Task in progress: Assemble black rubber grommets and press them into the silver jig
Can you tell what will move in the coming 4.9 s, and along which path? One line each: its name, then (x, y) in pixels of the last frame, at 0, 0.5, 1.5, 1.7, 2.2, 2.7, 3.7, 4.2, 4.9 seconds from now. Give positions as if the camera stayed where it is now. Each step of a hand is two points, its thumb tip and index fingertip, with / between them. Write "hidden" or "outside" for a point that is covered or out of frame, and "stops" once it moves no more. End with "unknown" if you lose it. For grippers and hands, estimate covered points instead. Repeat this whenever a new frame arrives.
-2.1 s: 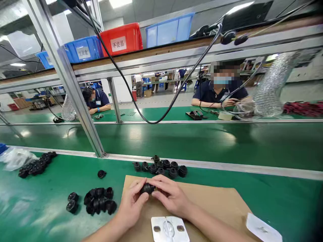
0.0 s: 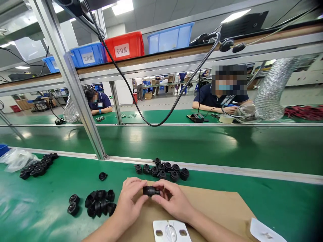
black grommet assembly: (150, 191) (147, 192) (125, 166) stops
black grommet cap with spout: (102, 176) (102, 176) (111, 179) (112, 179) (155, 184) (154, 189) (151, 190) (151, 193) (150, 195)
black cylindrical grommet body: (74, 200) (74, 200) hidden hidden (142, 196) (144, 192) (144, 191) (144, 193) (143, 194)
left hand: (145, 195)/(149, 182) (144, 206)/(148, 178) (82, 194)/(78, 193) (80, 191)/(77, 190) (144, 204)/(150, 188) (149, 199)/(147, 189) (150, 198)/(149, 184) (150, 200)/(150, 187) (150, 201)/(152, 190)
right hand: (152, 196)/(152, 190) (147, 196)/(143, 189) (91, 182)/(95, 177) (112, 185)/(111, 178) (154, 190)/(151, 180) (153, 195)/(149, 185) (153, 195)/(146, 183) (154, 196)/(146, 187) (154, 198)/(148, 192)

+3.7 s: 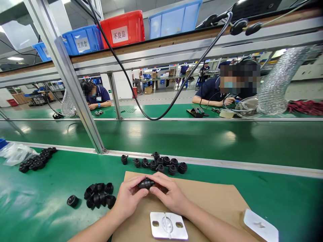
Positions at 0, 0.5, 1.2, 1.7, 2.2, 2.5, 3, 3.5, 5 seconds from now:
black grommet cap with spout: (149, 183) (149, 186) (149, 188) (150, 187) (150, 185) (152, 184) (151, 184) (146, 168) hidden
left hand: (148, 190)/(147, 176) (149, 192)/(149, 180) (148, 193)/(151, 183) (148, 193)/(151, 182) (147, 192)/(148, 177) (145, 189)/(145, 173) (140, 190)/(146, 173) (79, 208)/(86, 183) unknown
right hand: (152, 187)/(145, 176) (152, 189)/(145, 180) (152, 190)/(146, 185) (152, 191)/(147, 184) (154, 190)/(147, 181) (150, 186)/(147, 178) (149, 186)/(147, 179) (147, 171)/(146, 167) (186, 184)/(177, 167)

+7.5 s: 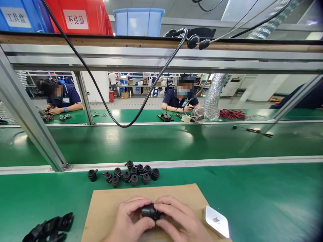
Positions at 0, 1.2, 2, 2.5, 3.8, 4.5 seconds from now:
black cylindrical grommet body: (147, 211) (150, 216) (151, 211) (153, 207) (153, 211) (146, 205)
black grommet cap with spout: (156, 212) (161, 220) (165, 195) hidden (183, 213) (170, 205)
left hand: (157, 223)/(154, 204) (161, 230)/(159, 208) (148, 214)/(155, 206) (151, 211)/(151, 195) (153, 210)/(156, 202) (150, 203)/(152, 195)
right hand: (162, 218)/(155, 210) (165, 219)/(155, 213) (167, 201)/(161, 189) (167, 220)/(160, 202) (186, 205)/(173, 203) (172, 211)/(169, 206)

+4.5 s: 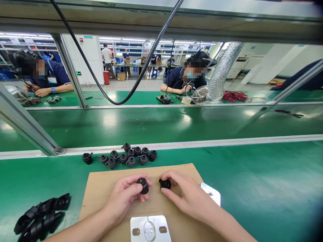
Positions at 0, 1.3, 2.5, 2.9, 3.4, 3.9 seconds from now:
black cylindrical grommet body: (142, 186) (145, 189) (146, 194) (145, 193) (146, 196) (147, 198)
black grommet cap with spout: (165, 184) (161, 185) (155, 196) (156, 194) (155, 198) (156, 200)
left hand: (146, 184)/(148, 175) (152, 197)/(145, 181) (154, 203)/(151, 188) (153, 202)/(151, 187) (155, 206)/(153, 190) (157, 208)/(158, 193)
right hand: (167, 188)/(164, 184) (166, 185)/(156, 177) (164, 197)/(152, 191) (159, 199)/(153, 187) (167, 195)/(152, 192) (164, 199)/(153, 197)

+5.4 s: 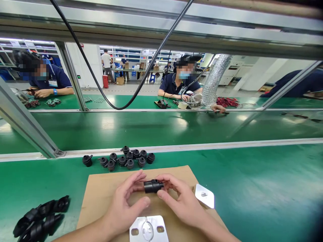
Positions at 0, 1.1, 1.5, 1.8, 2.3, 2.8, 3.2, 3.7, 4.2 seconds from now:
black cylindrical grommet body: (148, 187) (154, 195) (151, 192) (151, 190) (153, 198) (153, 198) (153, 198) hidden hidden
black grommet cap with spout: (157, 186) (154, 188) (152, 186) (152, 185) (153, 194) (153, 194) (153, 194) hidden hidden
silver slotted jig base: (148, 229) (155, 202) (154, 202) (155, 201) (155, 198) (154, 199) (154, 201) (149, 202) (148, 208)
silver square press block: (204, 196) (204, 196) (204, 196) (204, 196) (191, 186) (184, 184) (172, 187) (157, 199) (160, 208)
left hand: (149, 200)/(141, 171) (144, 203)/(141, 179) (143, 196)/(139, 176) (143, 194)/(139, 175) (143, 201)/(143, 176) (144, 204)/(143, 177) (144, 209)/(143, 178) (146, 214)/(145, 179) (147, 219)/(142, 174)
right hand: (159, 188)/(156, 180) (157, 193)/(154, 189) (154, 196)/(152, 183) (155, 193)/(151, 175) (198, 197)/(181, 178) (192, 195)/(174, 179) (171, 196)/(162, 173) (162, 213)/(147, 188) (161, 231)/(146, 190)

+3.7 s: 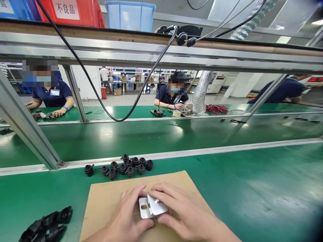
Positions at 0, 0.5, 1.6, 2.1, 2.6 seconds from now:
silver slotted jig base: (150, 208) (150, 213) (149, 213) (150, 217) (149, 216)
silver square press block: (157, 204) (161, 212) (162, 214) stops
left hand: (148, 222)/(145, 186) (149, 228)/(143, 181) (151, 234)/(144, 182) outside/(147, 186) (151, 229)/(146, 185)
right hand: (163, 219)/(148, 194) (163, 237)/(147, 196) (160, 231)/(145, 199) outside/(147, 198) (168, 238)/(145, 200)

